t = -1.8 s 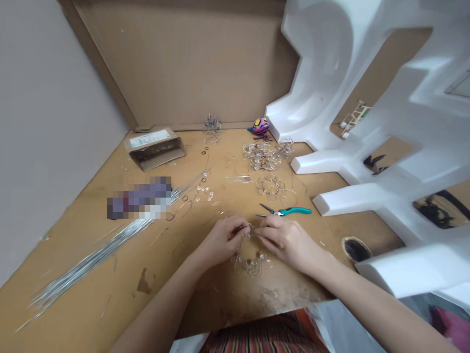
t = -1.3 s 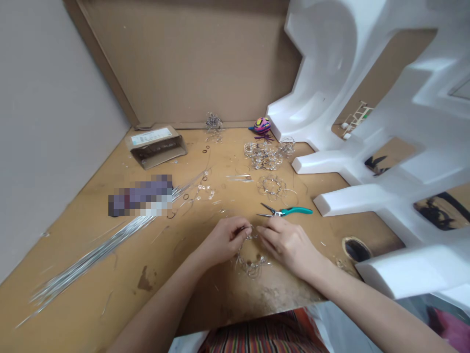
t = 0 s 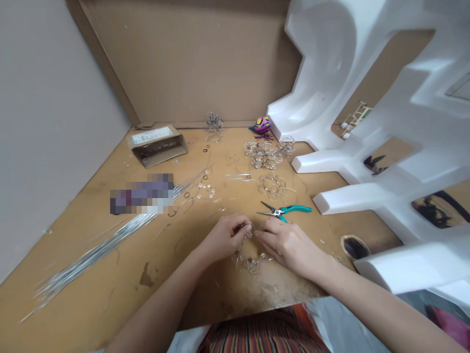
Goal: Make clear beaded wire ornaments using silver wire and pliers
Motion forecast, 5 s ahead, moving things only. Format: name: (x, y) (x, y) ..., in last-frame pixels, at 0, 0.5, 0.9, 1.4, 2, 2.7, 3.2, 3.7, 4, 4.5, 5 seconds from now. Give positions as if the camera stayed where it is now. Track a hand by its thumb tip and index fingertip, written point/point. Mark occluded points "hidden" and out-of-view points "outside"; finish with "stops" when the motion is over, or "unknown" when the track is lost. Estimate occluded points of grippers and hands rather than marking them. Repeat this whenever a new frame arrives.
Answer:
clear beaded silver wire ring ornament: (251, 249) (257, 247) (257, 241) (256, 235) (258, 237) (260, 240) (262, 243) (263, 247) (262, 244) stops
left hand: (250, 228)/(249, 237) (254, 233)/(259, 214) (250, 219)/(250, 224) (250, 220)/(250, 223) (251, 226)/(255, 228) (254, 234)/(254, 240) (252, 234)/(257, 238) (252, 238)/(255, 242) (254, 237)/(254, 243) (254, 234)/(254, 240) (254, 231)/(252, 240)
right hand: (263, 239)/(259, 243) (258, 228)/(256, 232) (270, 216)/(267, 202) (263, 227)/(263, 225) (265, 230)/(263, 230) (265, 234)/(259, 231) (269, 237)/(262, 234) (265, 240)/(262, 238) (268, 236)/(265, 239) (267, 233)/(265, 237) (263, 233)/(262, 238)

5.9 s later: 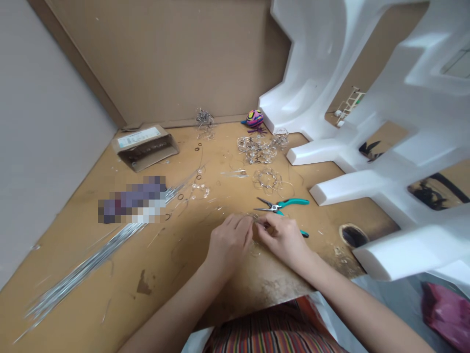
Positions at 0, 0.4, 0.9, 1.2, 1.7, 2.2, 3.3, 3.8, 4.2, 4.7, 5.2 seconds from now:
left hand: (248, 225)/(252, 225) (248, 226)/(251, 228) (251, 229)/(252, 233) (249, 227)/(250, 233) (246, 227)/(250, 226) (246, 225)/(251, 223) (253, 232)/(254, 238) (252, 232)/(254, 233) (249, 226)/(250, 231) (248, 221)/(250, 226) (250, 220)/(252, 226)
right hand: (260, 225)/(257, 229) (259, 226)/(256, 226) (261, 230)/(258, 229) (260, 228)/(258, 229) (261, 225)/(258, 226) (262, 225)/(259, 225) (264, 231)/(253, 223) (262, 231)/(251, 221) (260, 228)/(250, 224) (260, 229)/(260, 224) (261, 236)/(262, 231)

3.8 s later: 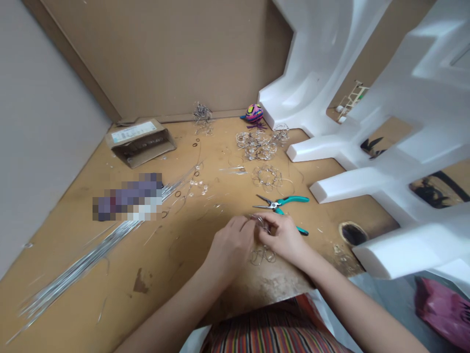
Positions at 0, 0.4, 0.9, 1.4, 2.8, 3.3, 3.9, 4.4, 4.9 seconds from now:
clear beaded silver wire ring ornament: (260, 240) (258, 238) (255, 236) (255, 242) (254, 257) (251, 248) stops
teal-handled needle-nose pliers: (278, 207) (278, 207) (278, 207) (278, 207) (282, 202) (308, 232) (298, 228) (301, 231) (304, 235)
left hand: (251, 230)/(253, 231) (248, 225)/(249, 229) (247, 219)/(249, 224) (249, 219)/(251, 224) (250, 220)/(252, 229) (249, 224)/(250, 228) (254, 230)/(255, 235) stops
right hand: (261, 229)/(250, 219) (259, 226)/(249, 222) (259, 228)/(259, 222) (260, 235)/(262, 229) (294, 214)/(290, 200) (338, 242)/(312, 231) (325, 242)/(307, 226) (329, 241)/(317, 233) (336, 248)/(335, 244)

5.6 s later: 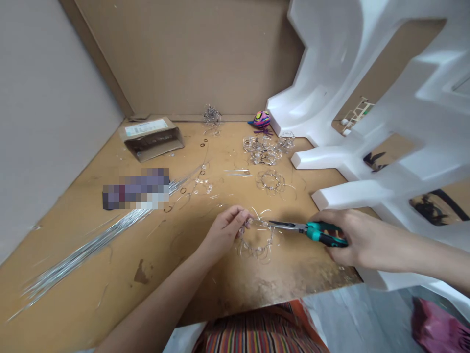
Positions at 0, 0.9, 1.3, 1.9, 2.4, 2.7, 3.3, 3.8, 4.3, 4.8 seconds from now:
clear beaded silver wire ring ornament: (257, 236) (263, 255) (260, 248) (269, 247) (259, 243) (261, 243) (258, 244) (256, 247) (258, 252) (260, 248)
teal-handled needle-nose pliers: (310, 229) (267, 218) (268, 219) (291, 201) (273, 225) (272, 221) (269, 219) (264, 223) (255, 229) (280, 205)
left hand: (251, 211)/(253, 221) (263, 235)/(262, 231) (264, 236)/(262, 229) (262, 231)/(261, 230) (254, 225)/(256, 234) (254, 222)/(256, 232) (249, 227)/(253, 230) (251, 224)/(245, 231) (257, 224)/(248, 234) (255, 225)/(256, 231)
right hand: (335, 245)/(321, 235) (271, 233)/(270, 226) (272, 231)/(267, 226) (278, 221)/(281, 213) (280, 236)/(266, 228) (273, 233)/(264, 227) (268, 231)/(262, 226) (269, 232)/(256, 226) (269, 235)/(254, 229) (274, 224)/(271, 214)

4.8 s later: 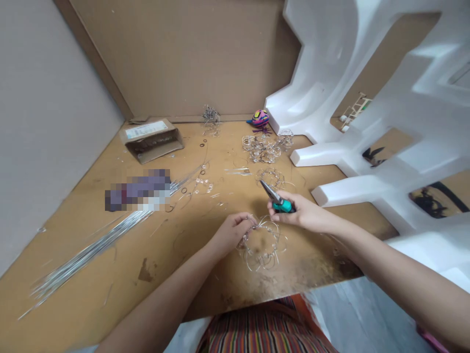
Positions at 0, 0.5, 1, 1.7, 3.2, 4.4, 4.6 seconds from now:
clear beaded silver wire ring ornament: (261, 244) (257, 244) (256, 246) (258, 247) (260, 248) (264, 254) (264, 251)
teal-handled needle-nose pliers: (279, 201) (268, 224) (264, 224) (269, 225) (275, 228) (277, 224) (281, 214)
right hand: (273, 220)/(271, 211) (276, 234)/(258, 227) (267, 233)/(260, 232) (274, 235)/(269, 238) (279, 235)/(272, 236) (275, 238)/(273, 238) (275, 229)/(275, 229)

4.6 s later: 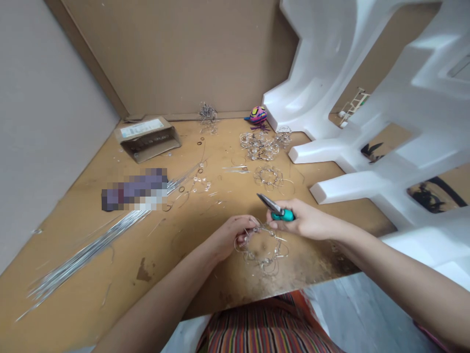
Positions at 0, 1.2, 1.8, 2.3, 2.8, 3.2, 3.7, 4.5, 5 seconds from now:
clear beaded silver wire ring ornament: (262, 249) (256, 229) (254, 228) (254, 228) (257, 229) (257, 229) (250, 222) (253, 224) (247, 221)
teal-handled needle-nose pliers: (279, 212) (290, 219) (290, 222) (290, 220) (290, 220) (291, 223) (298, 213) stops
left hand: (259, 225)/(257, 232) (254, 215)/(248, 227) (252, 216)/(248, 229) (252, 216)/(248, 230) (253, 215)/(248, 227) (254, 216)/(248, 231) (239, 202)/(238, 212) (234, 199)/(242, 212) (237, 204)/(240, 209)
right hand: (273, 227)/(273, 226) (298, 218)/(296, 220) (298, 224)/(294, 222) (297, 221)/(294, 220) (297, 221)/(295, 222) (303, 222)/(297, 224) (295, 218)/(296, 218) (277, 211)/(267, 207) (267, 212)/(257, 206)

